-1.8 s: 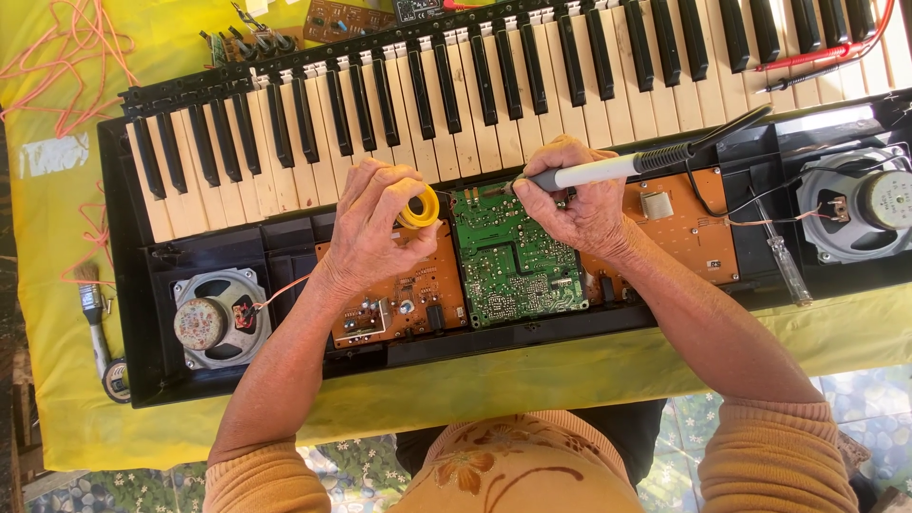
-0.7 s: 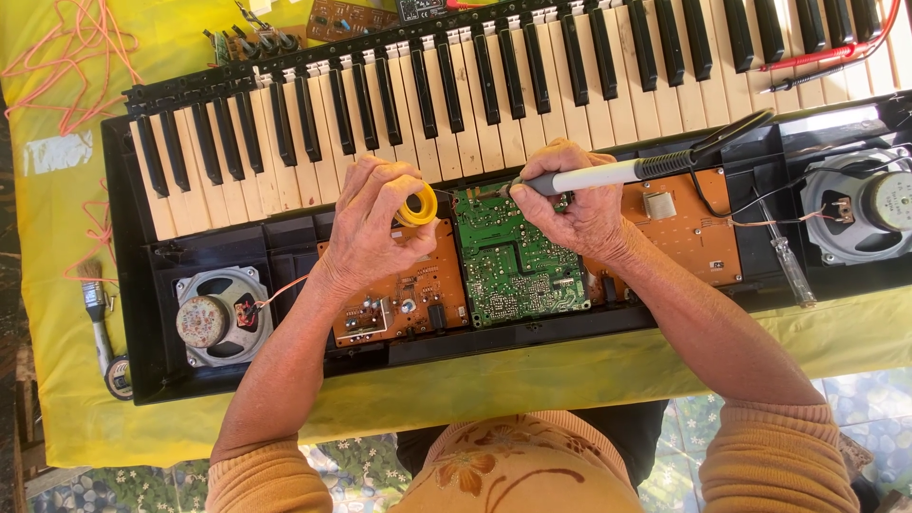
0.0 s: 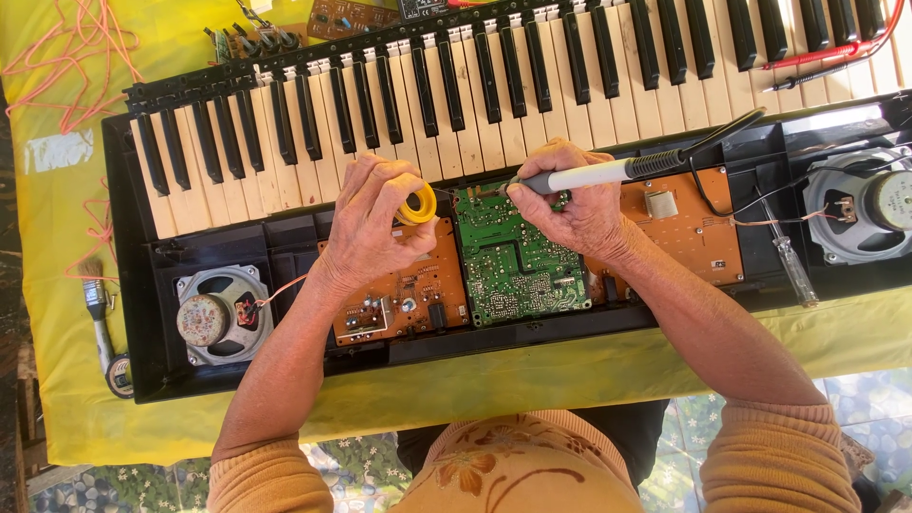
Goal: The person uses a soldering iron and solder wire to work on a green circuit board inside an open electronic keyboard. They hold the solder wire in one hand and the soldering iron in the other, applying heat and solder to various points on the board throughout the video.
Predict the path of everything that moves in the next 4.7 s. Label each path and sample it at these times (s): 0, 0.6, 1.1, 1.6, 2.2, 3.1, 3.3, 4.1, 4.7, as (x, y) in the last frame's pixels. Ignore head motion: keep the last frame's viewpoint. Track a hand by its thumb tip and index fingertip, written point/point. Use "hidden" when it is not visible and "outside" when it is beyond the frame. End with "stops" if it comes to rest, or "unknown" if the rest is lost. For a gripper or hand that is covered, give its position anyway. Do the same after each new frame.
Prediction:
white and grey soldering iron: (589, 175) (598, 168) (605, 164) (592, 179) stops
yellow solder wire spool: (415, 204) (423, 211) (434, 253) (440, 261) (442, 258) (435, 251) (434, 251) (427, 249) (423, 250)
left hand: (424, 207)/(422, 192) (427, 220)/(432, 205) (455, 260)/(441, 248) (465, 265)/(446, 261) (466, 262)/(448, 259) (456, 257)/(441, 254) (456, 257)/(441, 253) (447, 255)/(435, 248) (444, 255)/(433, 248)
right hand: (513, 181)/(523, 176) (518, 180)/(530, 173) (531, 175)/(543, 171) (520, 191)/(531, 185) (521, 189)/(531, 185) (520, 191)/(528, 187) stops

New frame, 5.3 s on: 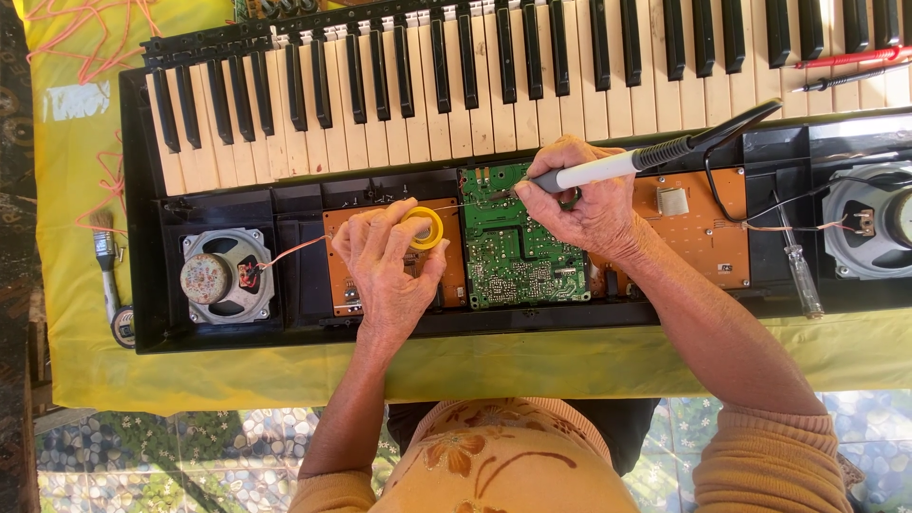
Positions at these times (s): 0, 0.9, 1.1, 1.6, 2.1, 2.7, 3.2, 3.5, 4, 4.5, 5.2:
white and grey soldering iron: (594, 171) (591, 173) (590, 174) (588, 176) (589, 176) (589, 178) (589, 178) (585, 179) stops
left hand: (440, 237)/(430, 228) (437, 237)/(427, 228) (434, 237)/(424, 226) (434, 238)/(424, 227) (435, 239)/(425, 228) (434, 241)/(426, 230) (433, 235)/(421, 227) (435, 235)/(421, 226) (434, 232)/(420, 223) (428, 236)/(415, 226) (422, 241)/(404, 228)
right hand: (519, 179)/(531, 174) (516, 182)/(527, 176) (515, 183)/(526, 175) (513, 183)/(524, 176) (513, 185)/(524, 178) (514, 185)/(523, 179) (512, 184)/(521, 176) (510, 184)/(521, 177) (510, 183)/(521, 175) (507, 184)/(519, 175) (502, 188)/(515, 177)

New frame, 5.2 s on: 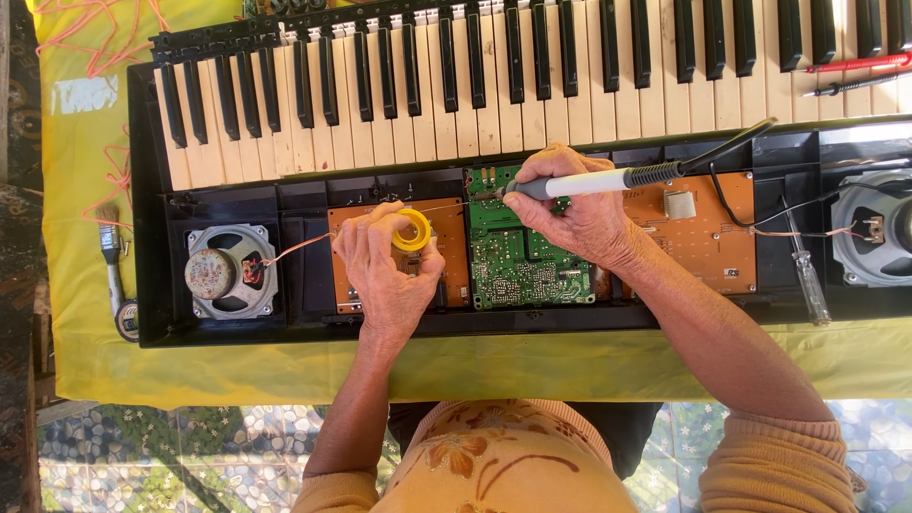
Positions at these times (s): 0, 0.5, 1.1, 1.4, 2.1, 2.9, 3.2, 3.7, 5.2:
white and grey soldering iron: (586, 182) (604, 175) (676, 121) (656, 125) (652, 130) (649, 135) (639, 139) (661, 128) (679, 108)
yellow solder wire spool: (409, 229) (408, 230) (479, 185) (485, 181) (485, 171) (477, 171) (468, 168) (483, 175) (498, 181)
left hand: (426, 240)/(409, 227) (427, 240)/(406, 225) (487, 198)/(481, 177) (487, 197)/(494, 172) (487, 185)/(495, 160) (479, 185)/(486, 164) (472, 181)/(478, 159) (485, 184)/(493, 163) (505, 193)/(511, 171)
right hand: (509, 188)/(521, 177) (522, 181)/(534, 172) (595, 133)/(606, 139) (582, 143)/(596, 144) (575, 142)/(591, 144) (576, 139)/(588, 141) (568, 143)/(579, 143) (583, 138)/(596, 141) (602, 127)/(619, 134)

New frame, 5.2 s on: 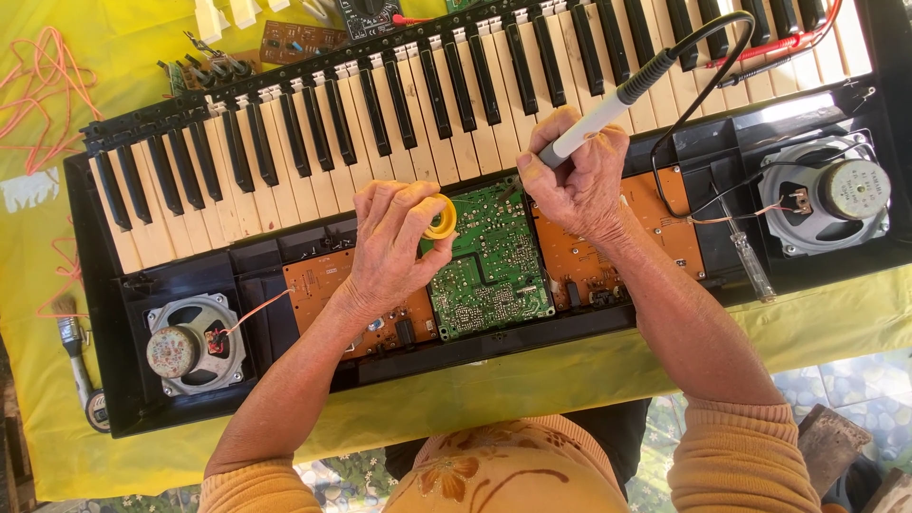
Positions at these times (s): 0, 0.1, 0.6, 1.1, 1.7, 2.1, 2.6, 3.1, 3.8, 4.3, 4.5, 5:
white and grey soldering iron: (587, 125) (586, 125) (584, 125) (575, 133) (582, 130) (578, 124) (603, 106) (596, 112) (593, 110) (586, 118) (584, 117) (591, 110)
yellow solder wire spool: (436, 217) (435, 216) (434, 218) (434, 219) (433, 220) (438, 223) (449, 212) (457, 208) stops
left hand: (447, 226)/(445, 207) (447, 226)/(445, 207) (445, 227)/(443, 208) (441, 229)/(441, 213) (440, 229)/(440, 212) (446, 229)/(446, 214) (448, 213)/(452, 205) (453, 209)/(460, 200) (450, 211)/(456, 202) (461, 223)/(465, 206) stops
right hand: (522, 152)/(538, 157) (523, 153)/(539, 158) (520, 155)/(537, 159) (513, 165)/(528, 164) (517, 159)/(534, 162) (516, 159)/(533, 161) (536, 141)/(553, 144) (536, 146)/(549, 149) stops

